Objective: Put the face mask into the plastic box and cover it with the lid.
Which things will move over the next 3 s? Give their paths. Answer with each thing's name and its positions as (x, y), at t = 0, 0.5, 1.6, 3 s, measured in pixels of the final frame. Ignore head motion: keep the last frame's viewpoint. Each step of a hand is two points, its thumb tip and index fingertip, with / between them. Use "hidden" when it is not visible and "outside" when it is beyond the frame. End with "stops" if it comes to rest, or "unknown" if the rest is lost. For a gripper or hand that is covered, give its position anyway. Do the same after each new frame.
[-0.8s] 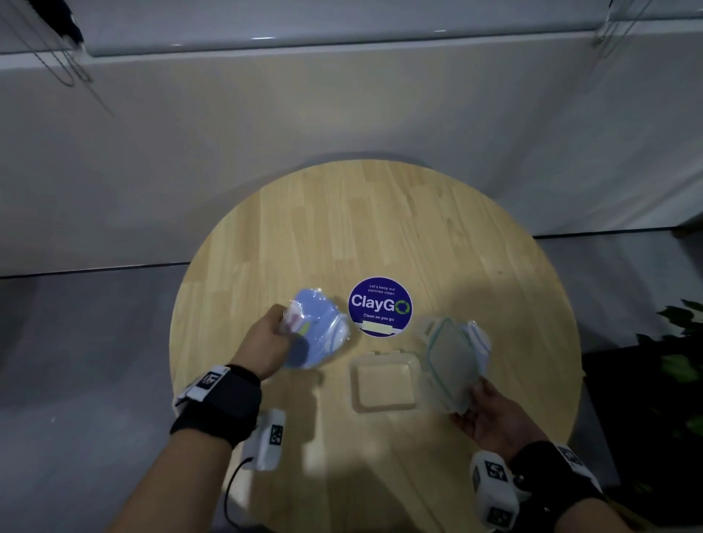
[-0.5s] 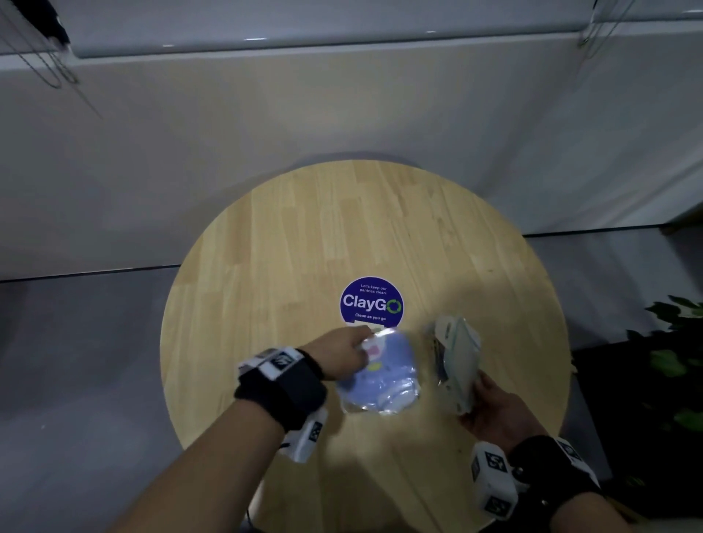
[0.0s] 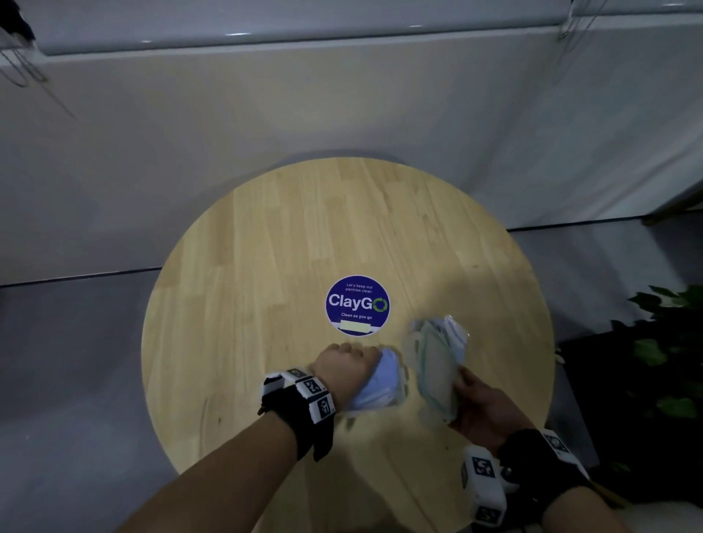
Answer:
clear plastic lid with teal seal: (435, 371) (379, 382) (360, 373) (359, 372)
left hand: (350, 400)/(355, 377) (351, 423)/(353, 387) (327, 376)/(322, 355) (334, 354)/(347, 316)
right hand: (456, 386)/(438, 360) (409, 377)/(397, 360) (386, 354)/(390, 346) (388, 361)/(401, 385)

